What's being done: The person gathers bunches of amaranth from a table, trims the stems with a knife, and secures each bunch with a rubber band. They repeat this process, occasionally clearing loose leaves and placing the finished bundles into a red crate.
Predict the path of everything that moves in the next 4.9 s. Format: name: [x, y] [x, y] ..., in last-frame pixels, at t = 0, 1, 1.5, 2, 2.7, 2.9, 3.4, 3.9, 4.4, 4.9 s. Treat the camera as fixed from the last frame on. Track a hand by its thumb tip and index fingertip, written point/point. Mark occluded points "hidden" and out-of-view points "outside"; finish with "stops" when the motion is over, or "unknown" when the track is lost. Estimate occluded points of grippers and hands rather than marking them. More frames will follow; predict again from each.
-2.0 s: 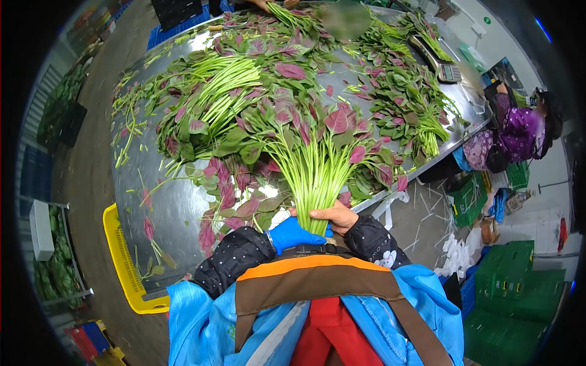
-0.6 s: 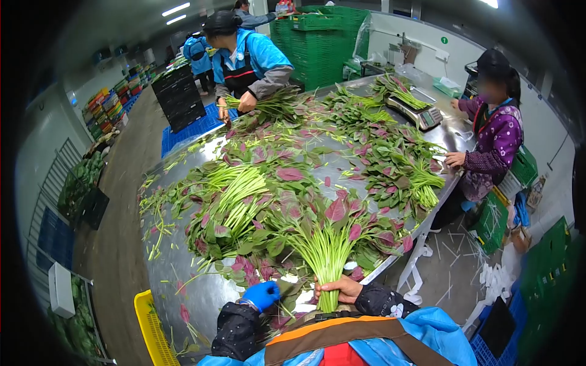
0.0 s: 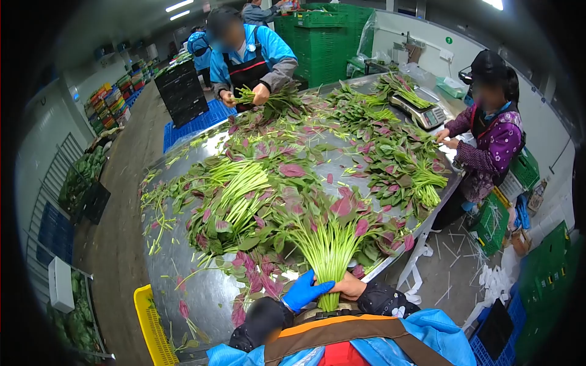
bunch of amaranth: [330, 242] [331, 243] [327, 243] [327, 245] [323, 222] [322, 224] [325, 229] [329, 236] [343, 224] [359, 222]
left hand: [329, 283]/[328, 269] [320, 290]/[325, 280] [336, 301]/[341, 290] [335, 298]/[340, 289] [306, 247]/[313, 251] [312, 239]/[321, 245] [323, 236]/[330, 245] [312, 254]/[320, 259] [315, 293]/[307, 272] [348, 262]/[350, 258]
right hand: [323, 289]/[316, 276] [322, 284]/[317, 275] [321, 286]/[313, 276] [327, 279]/[318, 272] [355, 264]/[342, 255] [360, 265]/[346, 256] [361, 267]/[346, 259] [351, 274]/[338, 265] [351, 280]/[339, 267] [377, 268]/[362, 261]

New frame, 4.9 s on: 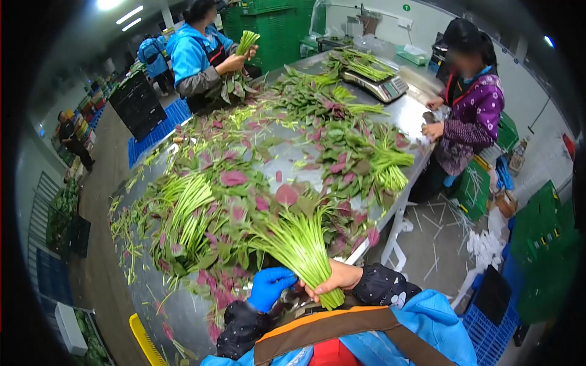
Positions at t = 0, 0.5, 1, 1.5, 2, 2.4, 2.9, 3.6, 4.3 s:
bunch of amaranth: [293, 240] [312, 181] [319, 191] [320, 186] [330, 179] [354, 182] [360, 76] [362, 104] [359, 105]
left hand: [293, 280]/[296, 275] [331, 222]/[322, 212] [350, 229]/[351, 227] [371, 203]/[357, 198] [389, 181]/[373, 179] [397, 180]/[376, 177] [382, 211]/[375, 209] [340, 250]/[332, 252] [340, 261]/[332, 258]
right hand: [318, 291]/[303, 282] [354, 214]/[343, 215] [363, 214]/[355, 216] [382, 208]/[368, 211] [400, 199]/[390, 203] [409, 187]/[398, 189] [390, 82]/[385, 81] [379, 117]/[376, 114] [406, 118]/[409, 124]

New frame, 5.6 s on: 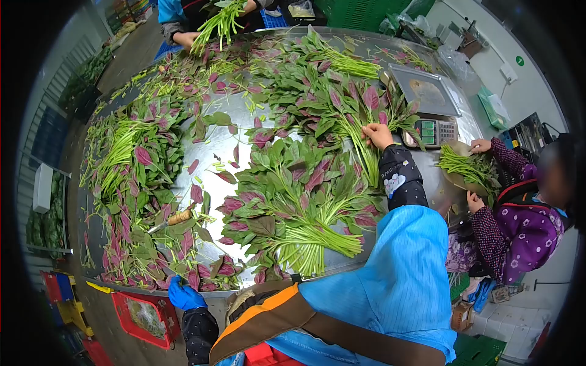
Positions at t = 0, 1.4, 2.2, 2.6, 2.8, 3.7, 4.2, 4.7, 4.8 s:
left hand: [185, 287]/[178, 278] [183, 288]/[177, 280] [182, 288]/[174, 282] [162, 291]/[154, 286] [120, 275]/[116, 271] [119, 270]/[114, 264] stops
right hand: [363, 128]/[363, 134] [378, 139]/[380, 139] [228, 248]/[217, 241] [161, 207]/[156, 198] [115, 169]/[119, 154] [103, 159]/[107, 148] [113, 167]/[115, 149] [109, 174]/[114, 159] [108, 173]/[114, 159]

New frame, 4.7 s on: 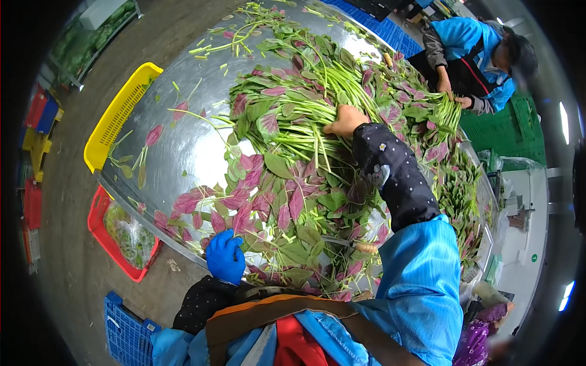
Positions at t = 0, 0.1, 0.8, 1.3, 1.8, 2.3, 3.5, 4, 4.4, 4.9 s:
bunch of amaranth: [291, 110] [292, 109] [284, 95] [254, 172] [251, 252] [271, 261] [370, 319] [373, 320] [364, 308] [319, 258]
left hand: [236, 249]/[239, 242] [235, 249]/[239, 242] [236, 250]/[238, 242] [290, 202]/[303, 196] [276, 284]/[280, 269] [294, 279]/[298, 274] [376, 316]/[398, 298] [389, 311]/[400, 283] [381, 308]/[388, 283] [346, 256]/[352, 244]
right hand: [327, 130]/[341, 118] [327, 129]/[340, 117] [333, 112]/[339, 100] [286, 200]/[286, 187] [282, 286]/[269, 275] [307, 281]/[284, 282] [405, 302]/[403, 292] [414, 306]/[431, 294] [449, 279]/[451, 266] [367, 267]/[372, 259]

